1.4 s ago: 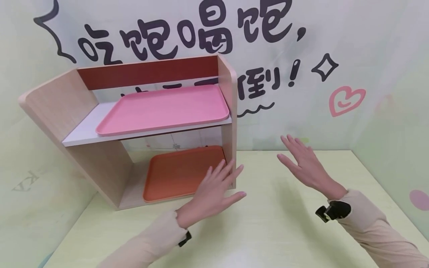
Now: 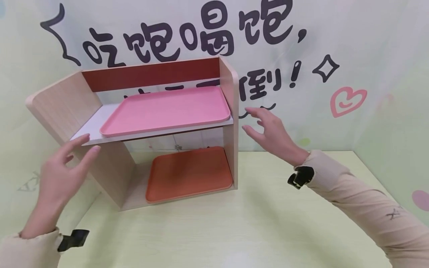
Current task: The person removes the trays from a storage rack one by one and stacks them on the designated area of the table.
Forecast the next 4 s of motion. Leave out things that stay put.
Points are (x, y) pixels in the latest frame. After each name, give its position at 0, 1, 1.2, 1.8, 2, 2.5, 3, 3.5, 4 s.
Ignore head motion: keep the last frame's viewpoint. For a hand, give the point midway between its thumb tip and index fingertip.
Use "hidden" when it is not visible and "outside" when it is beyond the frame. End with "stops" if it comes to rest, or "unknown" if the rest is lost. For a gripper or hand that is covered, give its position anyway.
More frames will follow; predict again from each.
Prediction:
wooden two-tier storage rack: (152, 134) (152, 135) (153, 135) (157, 134) (162, 134) (189, 131) (224, 127) (242, 126) (246, 127)
left hand: (88, 142) (44, 120) (47, 120) (53, 118) (60, 117) (90, 111) (131, 104) (151, 99) (156, 100)
right hand: (239, 118) (228, 90) (228, 90) (233, 90) (240, 90) (270, 90) (307, 90) (329, 91) (336, 93)

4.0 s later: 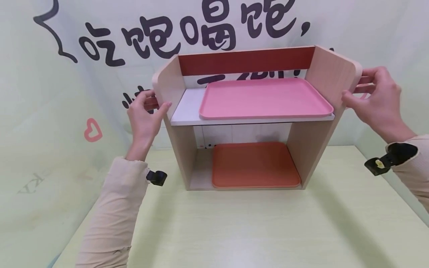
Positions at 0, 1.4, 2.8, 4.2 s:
pink tray: (262, 99) (262, 99) (262, 99) (259, 107)
left hand: (158, 96) (196, 104) (196, 109) (192, 123)

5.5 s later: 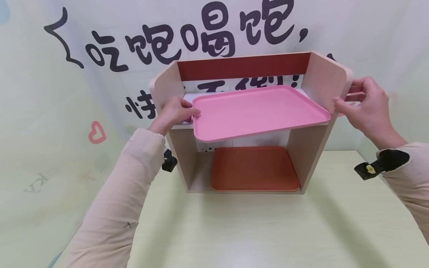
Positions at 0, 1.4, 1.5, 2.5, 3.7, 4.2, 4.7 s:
pink tray: (256, 112) (254, 118) (253, 120) (253, 124) (250, 123) (247, 128) (230, 159)
left hand: (191, 111) (188, 118) (187, 120) (185, 124) (183, 119) (172, 121) (152, 145)

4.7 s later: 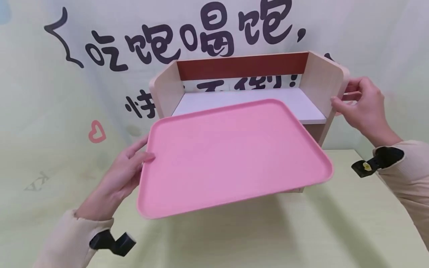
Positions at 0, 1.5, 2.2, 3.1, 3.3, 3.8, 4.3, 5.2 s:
pink tray: (229, 157) (246, 232) stops
left hand: (151, 144) (189, 214) (190, 213) (192, 212) (192, 205) (201, 178) (209, 174) (210, 171)

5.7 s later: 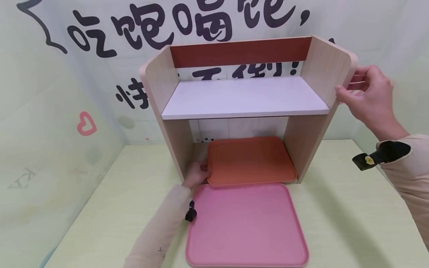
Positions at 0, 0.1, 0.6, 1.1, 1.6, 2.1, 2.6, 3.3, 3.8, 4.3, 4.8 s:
orange tray: (249, 162) (249, 162) (248, 167) (247, 176) (246, 180) (246, 180) (246, 180) (245, 181) (242, 181) (245, 194) (243, 213)
left hand: (206, 167) (206, 169) (204, 179) (203, 193) (203, 200) (195, 184) (198, 179) (193, 172) (191, 174) (188, 182) (186, 194)

